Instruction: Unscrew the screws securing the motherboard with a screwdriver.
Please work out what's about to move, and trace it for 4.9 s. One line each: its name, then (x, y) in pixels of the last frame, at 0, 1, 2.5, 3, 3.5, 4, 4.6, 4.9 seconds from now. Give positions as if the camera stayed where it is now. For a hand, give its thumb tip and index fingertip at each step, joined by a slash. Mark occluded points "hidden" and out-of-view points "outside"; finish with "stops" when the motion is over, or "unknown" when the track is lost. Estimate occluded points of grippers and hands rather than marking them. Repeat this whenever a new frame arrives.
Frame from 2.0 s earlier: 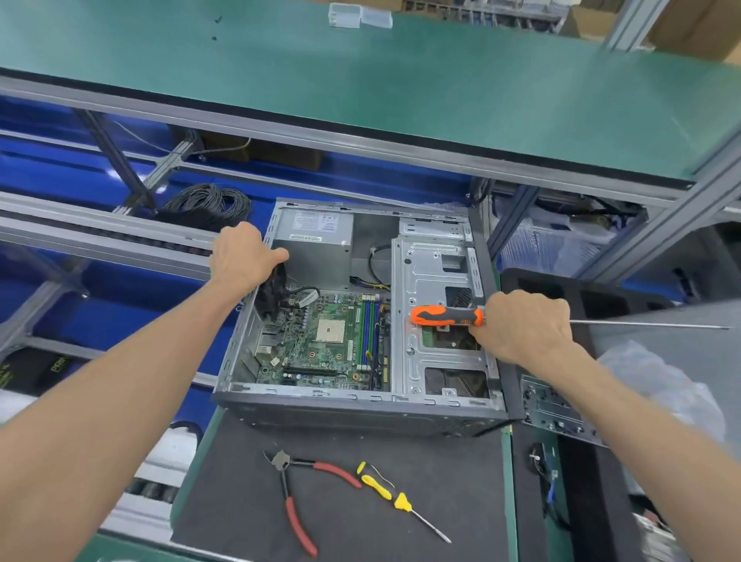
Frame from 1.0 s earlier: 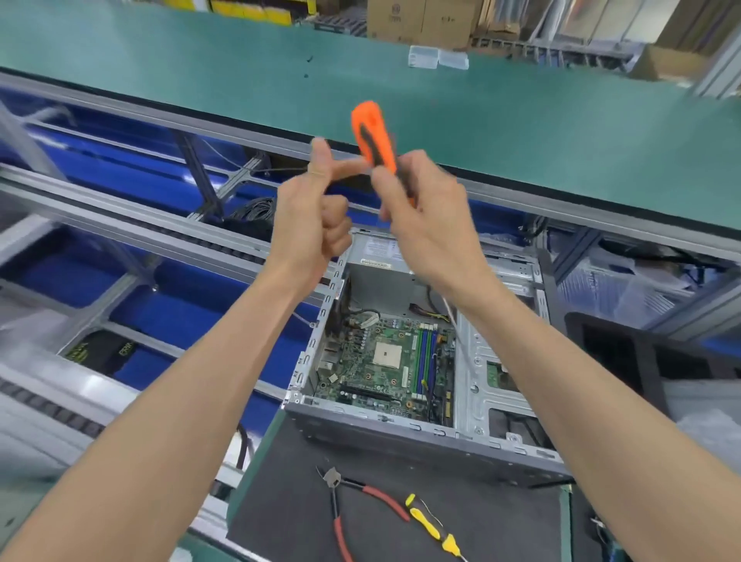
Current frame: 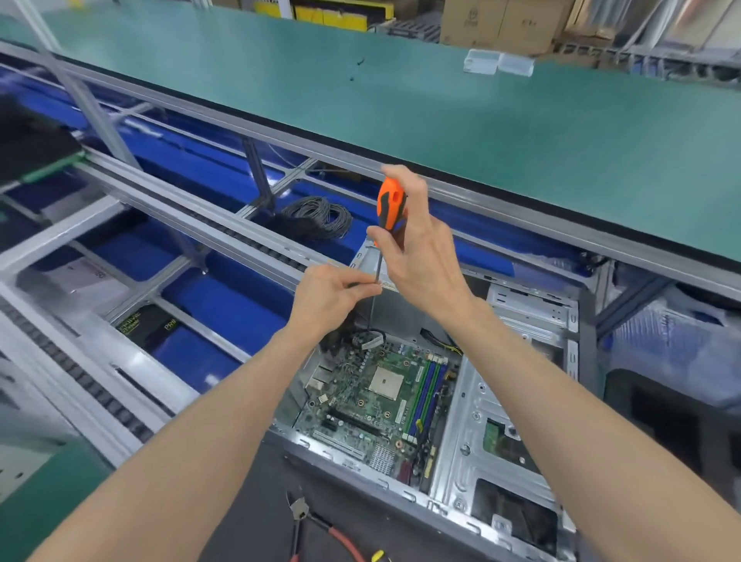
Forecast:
long screwdriver with orange and black handle: (386, 226) (376, 230) (363, 237) (365, 244) stops
left hand: (378, 283)/(378, 279) (370, 279)/(371, 274) (366, 276)/(364, 274) (368, 279)/(369, 278) (371, 282)/(365, 289) stops
right hand: (374, 226)/(388, 164) (362, 226)/(377, 174) (331, 194)/(362, 189) (340, 199)/(359, 198) (362, 211)/(356, 209) (379, 218)/(351, 220) (332, 214)/(369, 204) (374, 226)/(349, 220)

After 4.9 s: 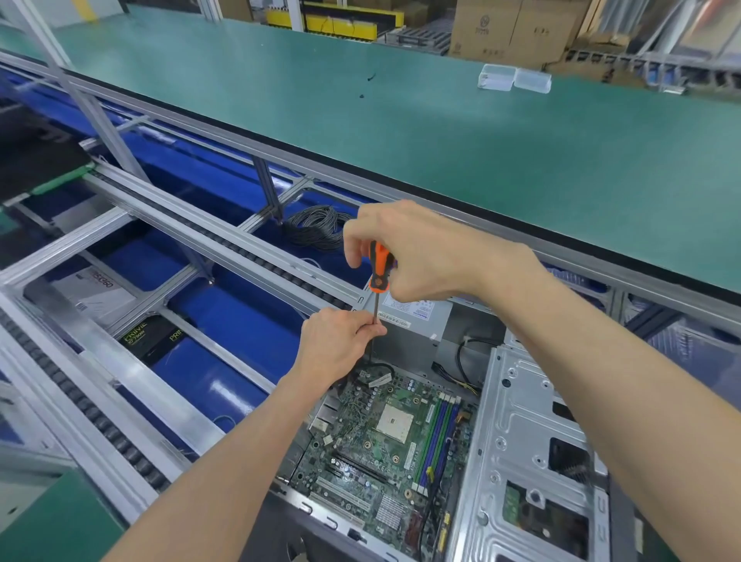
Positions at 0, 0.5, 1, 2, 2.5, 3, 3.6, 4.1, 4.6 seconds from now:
long screwdriver with orange and black handle: (379, 282) (379, 277) (384, 272) (381, 286) (379, 273) (408, 253) (441, 236) (483, 237) (394, 280)
left hand: (380, 320)/(377, 326) (381, 319)/(377, 323) (382, 319)/(376, 322) (380, 322)/(373, 324) (381, 324)/(372, 324) (379, 326)/(379, 321) (413, 374)/(387, 385) (401, 358)/(398, 390) (405, 372)/(390, 361)
right hand: (386, 273)/(359, 266) (378, 272)/(357, 259) (367, 264)/(378, 247) (348, 248)/(381, 242) (345, 268)/(379, 270) (388, 285)/(390, 304) (413, 274)/(416, 302) (449, 274)/(450, 303) (377, 321)/(385, 346)

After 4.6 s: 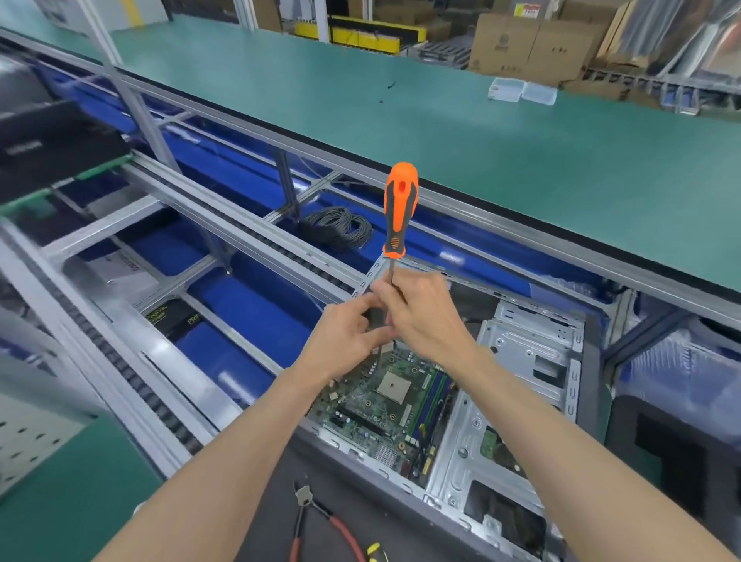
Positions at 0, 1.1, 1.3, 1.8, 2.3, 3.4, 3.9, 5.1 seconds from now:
long screwdriver with orange and black handle: (394, 247) (312, 311) (306, 312) (302, 302) (302, 322) (298, 328) (288, 312) (304, 316)
left hand: (399, 323)/(388, 317) (332, 365)/(329, 366) (330, 363)/(328, 363) (331, 364)/(326, 364) (333, 347)/(329, 344) (317, 364)/(321, 370) (315, 366)/(325, 362) (324, 372)/(326, 374)
right hand: (378, 278)/(384, 299) (276, 310)/(307, 293) (271, 309)/(301, 293) (262, 304)/(283, 271) (252, 282)/(287, 274) (302, 318)/(265, 302) (261, 321)/(280, 291) (279, 325)/(296, 301)

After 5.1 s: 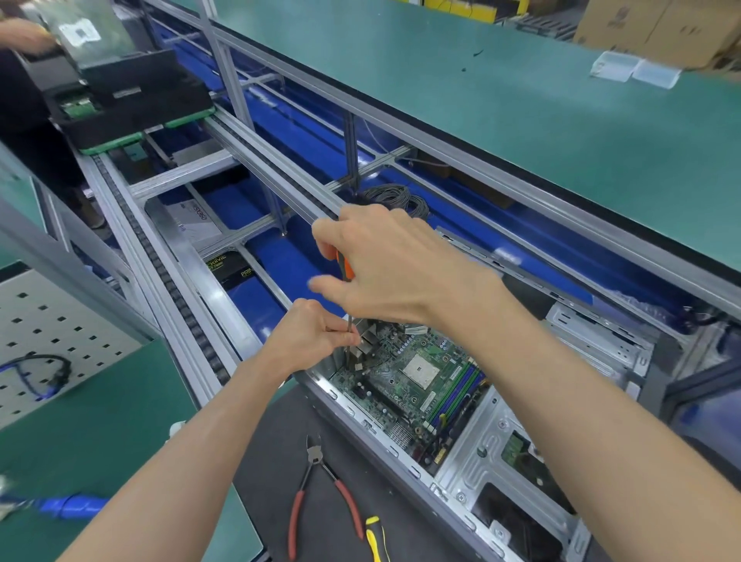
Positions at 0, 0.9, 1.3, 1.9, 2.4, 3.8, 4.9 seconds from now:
long screwdriver with orange and black handle: (347, 273) (348, 291) (346, 268) (366, 251) (431, 173) (394, 252) (332, 282)
left hand: (358, 337)/(359, 338) (358, 340)/(360, 338) (360, 340)/(361, 340) (376, 326)/(373, 323) (413, 348)/(392, 327) (362, 304)/(386, 300) (345, 350)/(341, 338)
right hand: (320, 275)/(340, 253) (315, 254)/(344, 238) (314, 261)/(321, 229) (340, 248)/(360, 264) (404, 157)/(424, 189) (375, 249)/(389, 258) (309, 277)/(339, 273)

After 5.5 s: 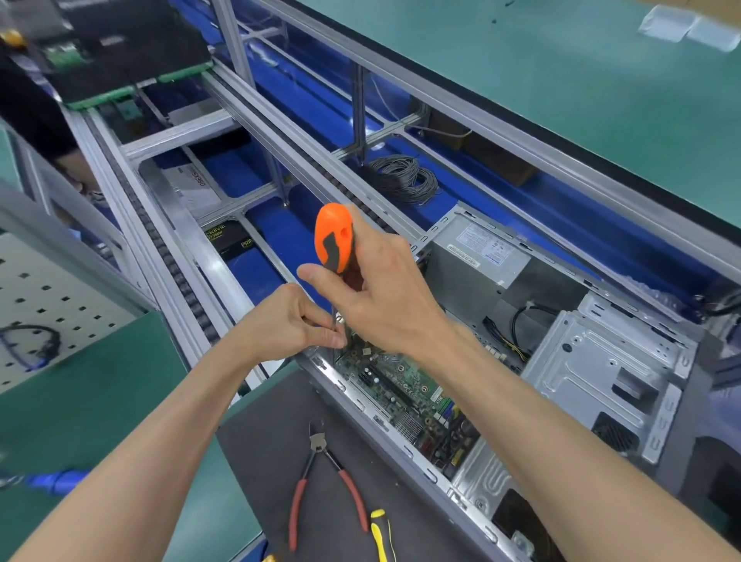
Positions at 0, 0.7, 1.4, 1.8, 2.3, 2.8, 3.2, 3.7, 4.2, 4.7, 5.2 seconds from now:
long screwdriver with orange and black handle: (335, 264) (332, 285) (329, 286) (337, 288) (329, 266) (330, 295) (334, 296) (337, 318) (330, 287) (336, 290) (340, 272)
left hand: (352, 337)/(347, 330) (350, 339)/(346, 338) (349, 347)/(345, 341) (352, 343)/(349, 338) (351, 345)/(349, 342) stops
right hand: (303, 260)/(338, 247) (291, 233)/(328, 226) (337, 281)/(298, 260) (347, 277)/(302, 256) (288, 271)/(330, 249) (287, 250)/(330, 236) (290, 252)/(333, 233) (308, 252)/(322, 238) (341, 277)/(308, 262) (347, 289)/(307, 262) (324, 280)/(325, 253)

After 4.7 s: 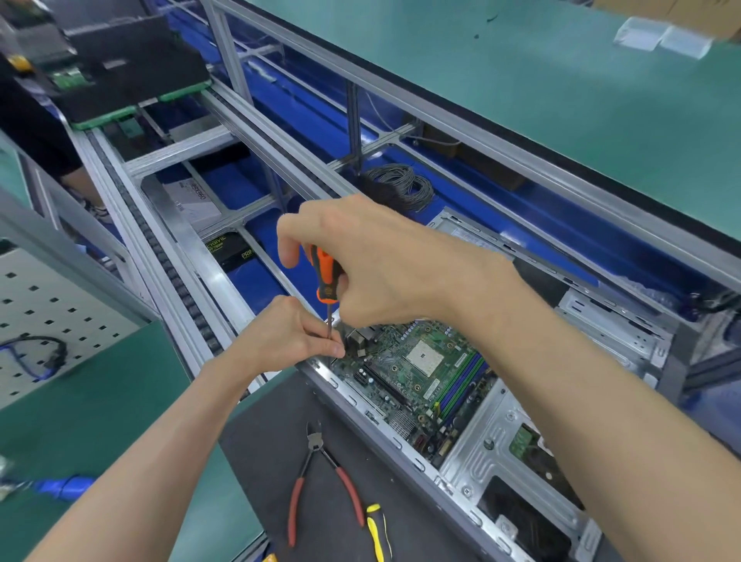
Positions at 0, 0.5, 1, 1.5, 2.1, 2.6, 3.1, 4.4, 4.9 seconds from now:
long screwdriver with orange and black handle: (328, 291) (331, 274) (324, 299) (330, 274) (383, 228) (485, 170) (551, 151) (346, 497) (361, 481)
left hand: (348, 349)/(344, 345) (346, 347)/(344, 344) (345, 346)/(345, 344) (346, 348)/(345, 343) (398, 323)/(391, 333) (432, 354)/(421, 333) (471, 344)/(419, 352) (316, 480)/(313, 445) (339, 457)/(353, 434)
right hand: (334, 288)/(298, 264) (313, 280)/(314, 256) (287, 258)/(316, 235) (312, 282)/(336, 285) (364, 241)/(382, 249) (453, 237)/(452, 267) (488, 225)/(484, 261) (395, 550)/(404, 548) (414, 551)/(411, 528)

